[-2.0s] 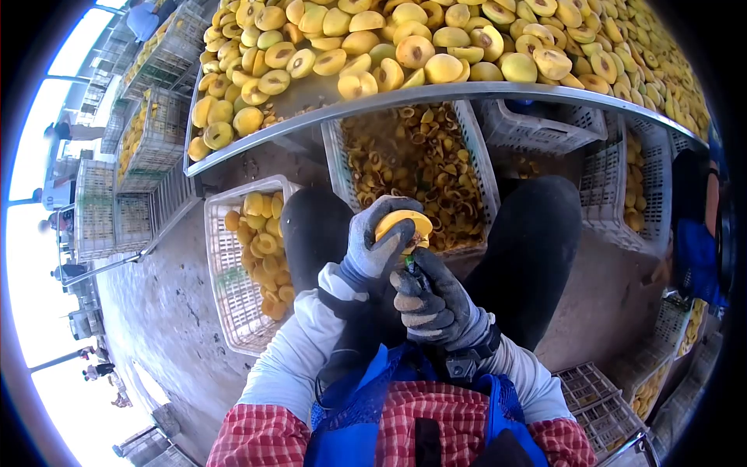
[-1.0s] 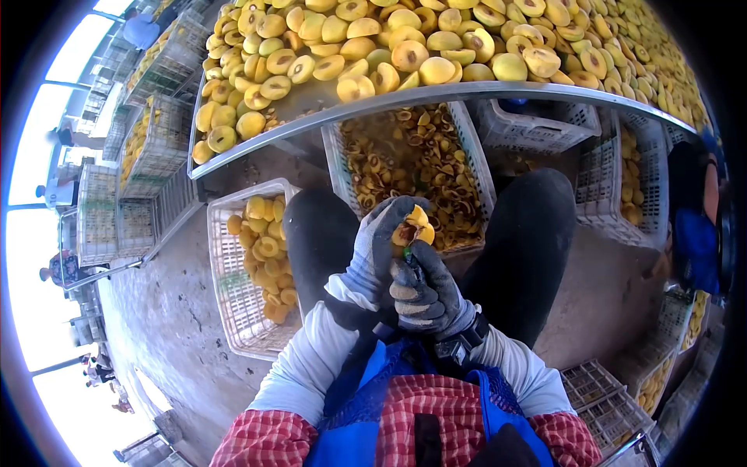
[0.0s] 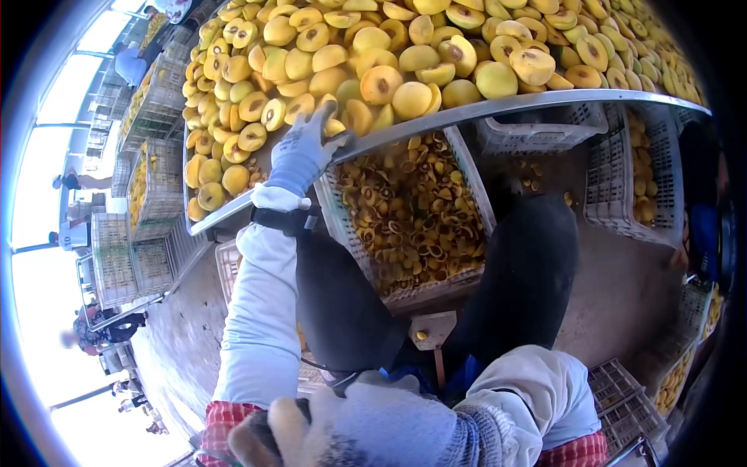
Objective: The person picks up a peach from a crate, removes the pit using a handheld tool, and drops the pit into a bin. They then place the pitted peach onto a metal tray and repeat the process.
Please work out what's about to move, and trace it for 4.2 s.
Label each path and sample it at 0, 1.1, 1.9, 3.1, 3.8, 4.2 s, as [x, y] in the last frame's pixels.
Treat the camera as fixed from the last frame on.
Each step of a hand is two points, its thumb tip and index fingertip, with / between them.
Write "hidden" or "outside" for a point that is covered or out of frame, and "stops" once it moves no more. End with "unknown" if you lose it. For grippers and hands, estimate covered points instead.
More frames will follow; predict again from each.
green-collared pitting tool: hidden [402, 282] [410, 303] [413, 294] [385, 251] [415, 240]
yellow peach half: hidden [387, 258] [393, 283] [316, 279] hidden hidden
yellow peach half: [300, 107] [300, 107] [300, 107] [300, 107] [297, 120] [294, 132]
left hand: [346, 139]/[325, 106] [356, 249]/[374, 227] [386, 283]/[378, 258] [310, 276]/[304, 253] [318, 105]/[294, 88] [309, 150]/[285, 120]
right hand: [303, 451]/[290, 423] [399, 301]/[402, 282] [409, 322]/[406, 299] [427, 291]/[401, 323] [385, 263]/[362, 290] [407, 248]/[402, 267]

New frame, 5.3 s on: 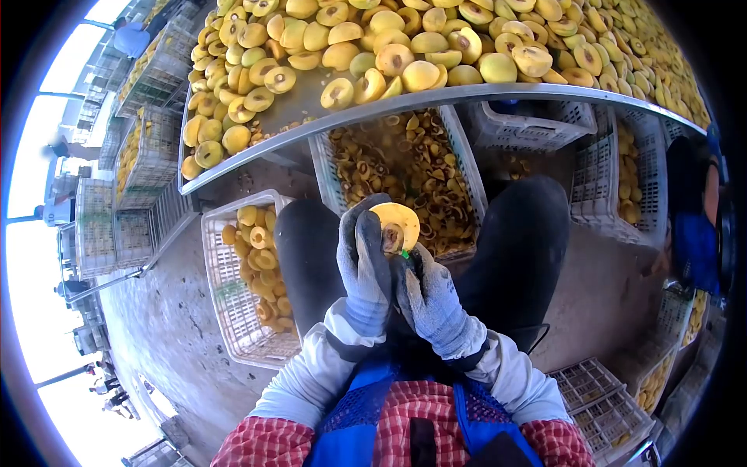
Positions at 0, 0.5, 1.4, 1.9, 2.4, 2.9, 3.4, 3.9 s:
green-collared pitting tool: [404, 253] [447, 211] [410, 265] [409, 262] [386, 282] [390, 268] [400, 239] [432, 191]
yellow peach half: [393, 228] [402, 237] [390, 244] [400, 239] [372, 249] [346, 253] hidden hidden
left hand: [369, 220]/[377, 204] [382, 235]/[382, 215] [384, 238]/[382, 217] [403, 224]/[402, 204] [381, 233]/[389, 225] [343, 241]/[357, 235] [277, 200]/[256, 185] [354, 87]/[336, 77]
right hand: [399, 271]/[400, 252] [425, 233]/[430, 222] [402, 283]/[401, 259] [415, 268]/[395, 287] [397, 265]/[387, 307] [403, 257]/[389, 293] [412, 233]/[393, 269] [438, 195]/[416, 219]

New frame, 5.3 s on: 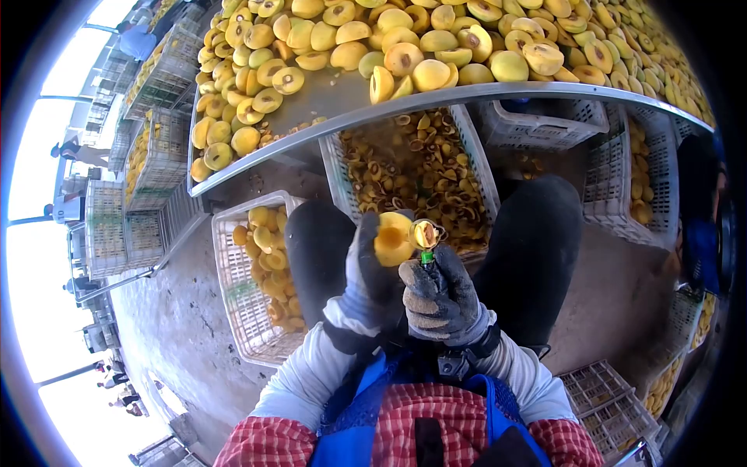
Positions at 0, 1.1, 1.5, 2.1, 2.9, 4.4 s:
green-collared pitting tool: [427, 256] [444, 190] [425, 235] [416, 262] [407, 240] [410, 248]
yellow peach half: [381, 85] [408, 161] [412, 215] [414, 234] hidden hidden
left hand: [359, 218]/[389, 215] [410, 144]/[405, 125] [392, 197]/[401, 183] [409, 217]/[418, 209] [256, 149]/[240, 138] [377, 210]/[385, 194]
right hand: [438, 246]/[419, 284] [441, 201]/[430, 210] [416, 245]/[415, 237] [426, 251]/[415, 288] [421, 233]/[403, 265] [400, 268]/[403, 251]

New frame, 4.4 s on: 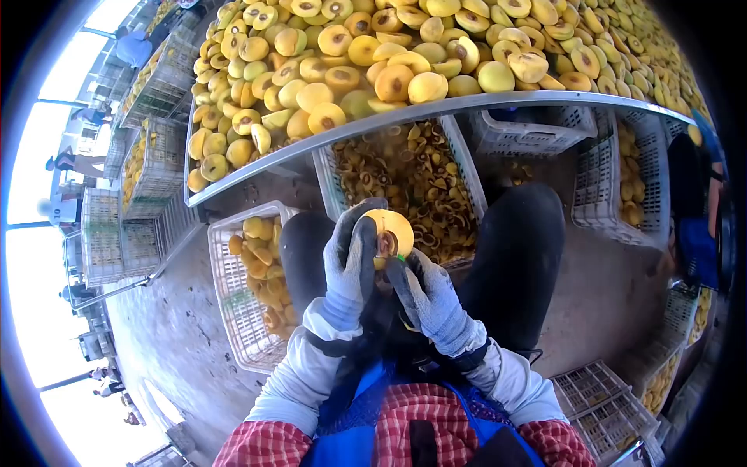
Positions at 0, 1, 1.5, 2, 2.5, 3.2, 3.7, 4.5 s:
green-collared pitting tool: [399, 257] [399, 284] [411, 288] [399, 253] [413, 222] [408, 227] [404, 259] [406, 219]
yellow peach half: [388, 236] [400, 256] [376, 258] hidden hidden hidden hidden hidden
yellow peach half: [327, 118] [327, 118] [327, 118] [327, 118] [329, 108] [388, 208] [399, 233] hidden
yellow peach half: [301, 125] [301, 125] [301, 125] [301, 125] [301, 125] [301, 125] [301, 125] [313, 115]
left hand: [367, 221]/[375, 206] [388, 231]/[414, 239] [350, 229]/[387, 230] [267, 217]/[248, 206] [339, 110]/[327, 93] [375, 192]/[381, 180] [394, 215]/[407, 209] [336, 122]/[298, 118]
right hand: [390, 276]/[393, 260] [411, 266]/[394, 310] [427, 270]/[406, 320] [414, 245]/[394, 285] [425, 221]/[407, 250] [404, 243]/[405, 222] [419, 261]/[386, 281] [416, 221]/[394, 244]

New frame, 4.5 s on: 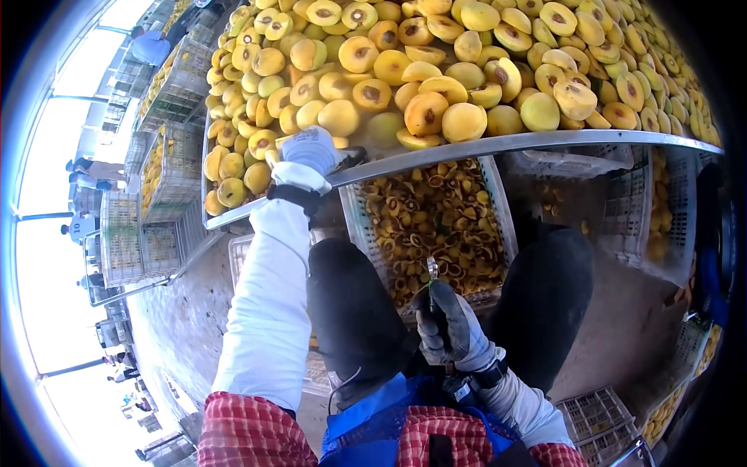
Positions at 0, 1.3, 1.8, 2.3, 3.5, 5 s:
green-collared pitting tool: [433, 280] [442, 332] [439, 327] [437, 282] [422, 344] [438, 335]
yellow peach half: [335, 142] [428, 296] [306, 282] hidden hidden hidden
yellow peach half: [338, 117] [338, 117] [338, 117] [352, 112] [417, 286] [432, 284]
left hand: [360, 156]/[319, 147] [430, 303]/[436, 272] [303, 286]/[306, 269] [358, 129]/[360, 93] [409, 303]/[415, 275] [446, 310]/[439, 273]
right hand: [443, 285]/[419, 305] [441, 350]/[428, 336] [454, 318]/[431, 355] [450, 283]/[424, 310] [417, 344]/[425, 331] [454, 327]/[425, 365]

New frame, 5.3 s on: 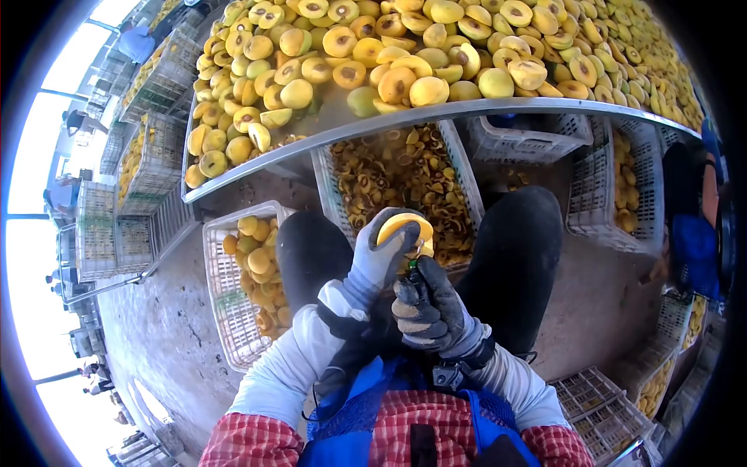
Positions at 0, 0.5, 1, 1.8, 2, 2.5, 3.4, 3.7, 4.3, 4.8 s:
green-collared pitting tool: [413, 265] [407, 277] [404, 288] [411, 270] [405, 269] [408, 238] [420, 230] [395, 262] [393, 269] [409, 271]
yellow peach half: [405, 231] [399, 245] [399, 258] [354, 259] [249, 257] hidden hidden hidden hidden hidden
yellow peach half: [259, 137] [259, 137] [259, 137] [259, 137] [259, 137] [289, 162] [380, 240] [380, 243] [383, 248] [370, 258]
left hand: [415, 230]/[414, 215] [409, 238]/[409, 227] [398, 243]/[407, 240] [344, 244]/[355, 241] [260, 258]/[244, 247] [286, 126]/[272, 102] [361, 223]/[372, 217] [355, 236]/[363, 224] [381, 232]/[392, 220] [344, 241]/[365, 237]
right hand: [427, 256]/[414, 294] [419, 270]/[403, 302] [416, 277]/[405, 315] [425, 267]/[401, 300] [420, 265]/[401, 294] [420, 237]/[396, 263] [404, 255]/[407, 238] [396, 279]/[401, 271] [397, 276]/[378, 290] [423, 265]/[400, 300]

